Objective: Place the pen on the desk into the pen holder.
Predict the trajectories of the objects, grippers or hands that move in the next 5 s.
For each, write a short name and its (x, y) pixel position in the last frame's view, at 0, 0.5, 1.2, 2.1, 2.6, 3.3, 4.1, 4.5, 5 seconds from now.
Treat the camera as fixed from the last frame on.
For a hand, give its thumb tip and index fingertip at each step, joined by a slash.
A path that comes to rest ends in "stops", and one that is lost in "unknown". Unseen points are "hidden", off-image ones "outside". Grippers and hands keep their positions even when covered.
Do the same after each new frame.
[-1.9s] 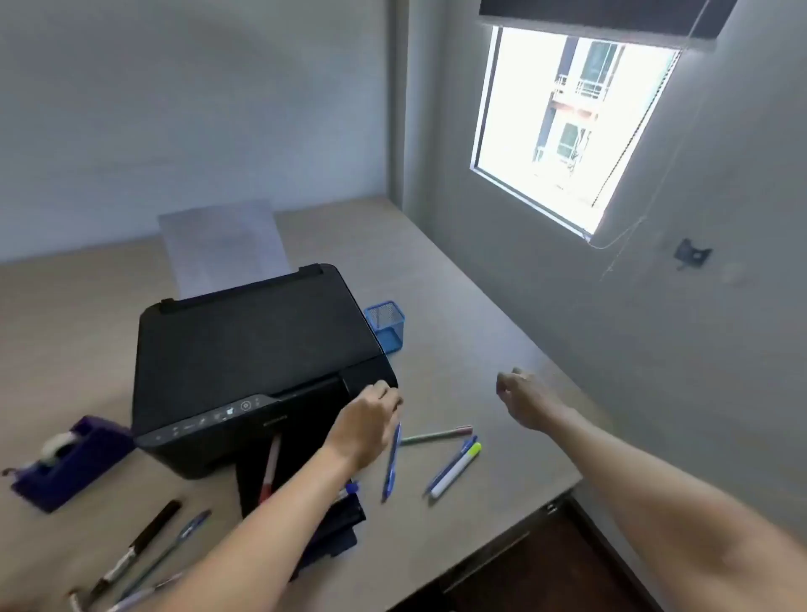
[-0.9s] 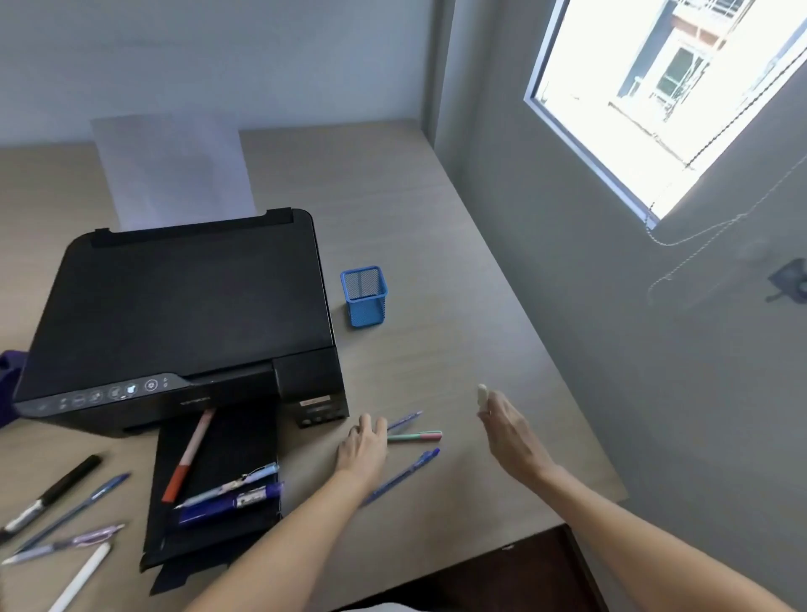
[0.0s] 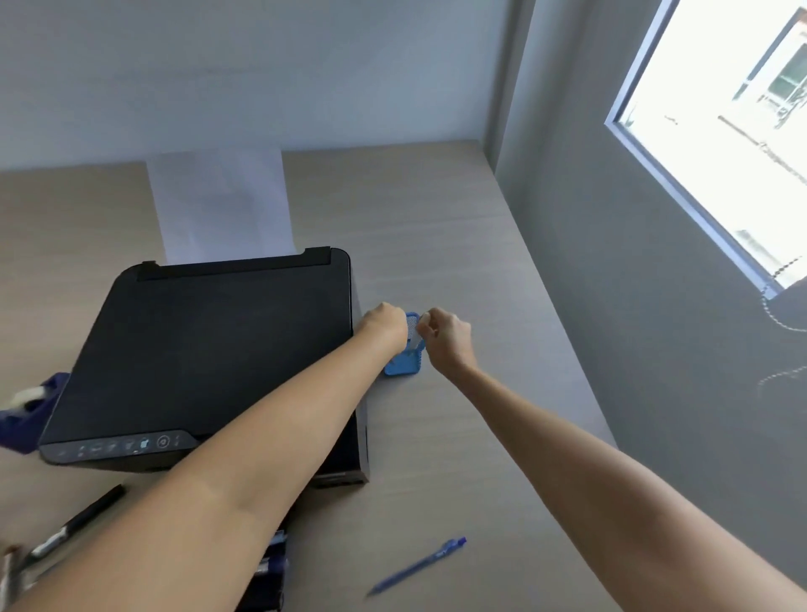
blue capped pen: (417, 567) (417, 567) (405, 549) (420, 332) (417, 345) (389, 361) (389, 361) hidden hidden
red-capped marker: hidden hidden (214, 487) (390, 331) (386, 340) stops
thick blue marker: (269, 565) (269, 565) (269, 565) (269, 565) (269, 565) (235, 572) (251, 381) (380, 323) (379, 327)
light blue patterned pen: (277, 539) (277, 539) (277, 539) (277, 539) (277, 539) (257, 537) (461, 470) (438, 331) (416, 336)
left hand: (386, 340)/(385, 328) (391, 362)/(395, 339) (183, 530)/(175, 515) (355, 308)/(363, 316) (372, 329)/(376, 318) (196, 584)/(207, 556) (203, 397)/(210, 382) (365, 303)/(365, 306) (370, 308)/(376, 294)
right hand: (426, 323)/(425, 334) (436, 416)/(434, 418) (417, 543)/(420, 549) (429, 323)/(427, 326) (423, 337)/(424, 334) (228, 529)/(229, 515) (470, 498)/(467, 507) (454, 335)/(454, 335) (410, 313)/(408, 307)

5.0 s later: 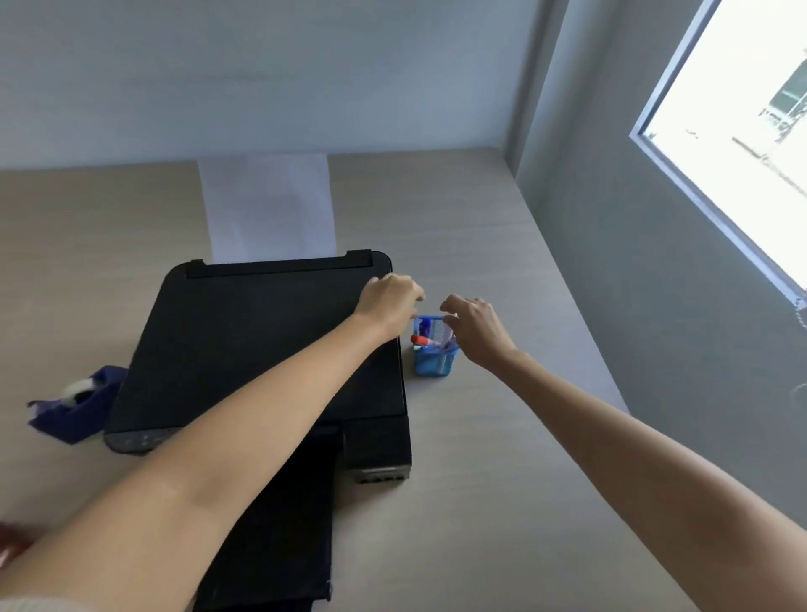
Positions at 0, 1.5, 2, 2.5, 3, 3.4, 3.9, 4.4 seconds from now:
white pen with red cap: hidden (21, 528) (77, 515) outside (106, 592) (72, 401) (426, 297) hidden
black marker: (112, 521) (112, 521) (109, 510) outside (134, 592) (121, 397) (433, 304) (436, 321)
white highlighter with green cap: outside outside outside outside (135, 526) (151, 404) (419, 313) hidden
dark blue ballpoint pen: hidden (123, 544) (129, 507) (104, 556) (41, 462) (350, 288) (460, 323) (450, 333)
lilac and white pen: (126, 572) (126, 572) (126, 572) (114, 565) (65, 452) (332, 283) (457, 328) (445, 340)
left hand: (411, 310)/(416, 297) (33, 553)/(34, 546) (81, 545)/(77, 528) outside outside (128, 443)/(131, 399) (404, 314)/(403, 314) (417, 322)/(401, 318)
right hand: (449, 315)/(446, 310) (179, 524)/(177, 502) (188, 514)/(178, 502) (144, 563)/(160, 536) (106, 475)/(121, 477) (362, 309)/(365, 314) (477, 337)/(480, 348) (465, 333)/(468, 332)

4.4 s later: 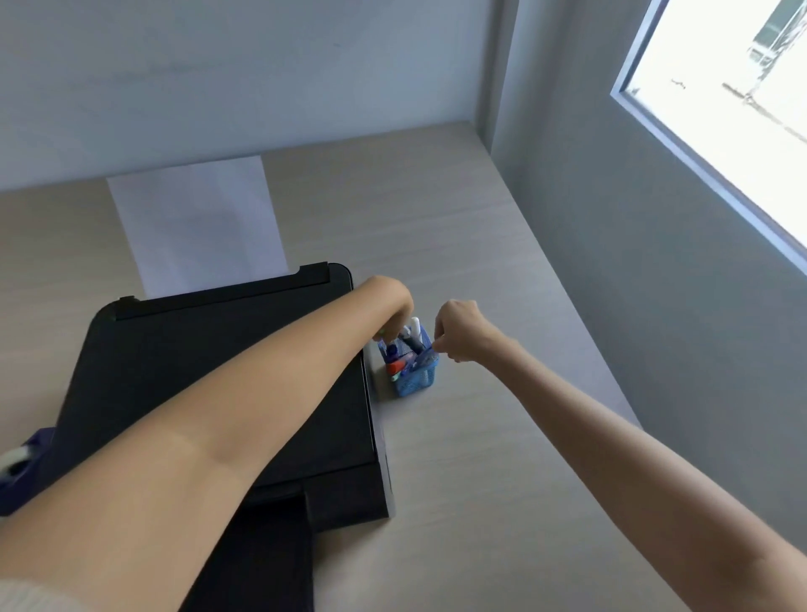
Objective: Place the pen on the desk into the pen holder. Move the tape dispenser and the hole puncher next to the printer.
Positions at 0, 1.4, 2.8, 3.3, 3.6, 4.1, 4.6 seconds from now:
blue tape dispenser: (21, 469) (21, 469) outside outside (402, 251) (501, 377) (477, 375)
red hole puncher: outside outside outside outside (383, 461) (439, 439) (428, 413)
left hand: (390, 341)/(372, 336) (365, 251)/(367, 291) outside outside (346, 525)/(357, 467) (434, 475)/(426, 437) (410, 429)/(405, 387)
right hand: (445, 348)/(449, 345) (421, 290)/(409, 276) outside (6, 299)/(50, 256) (414, 276)/(454, 250) (507, 393)/(532, 384) (475, 392)/(499, 389)

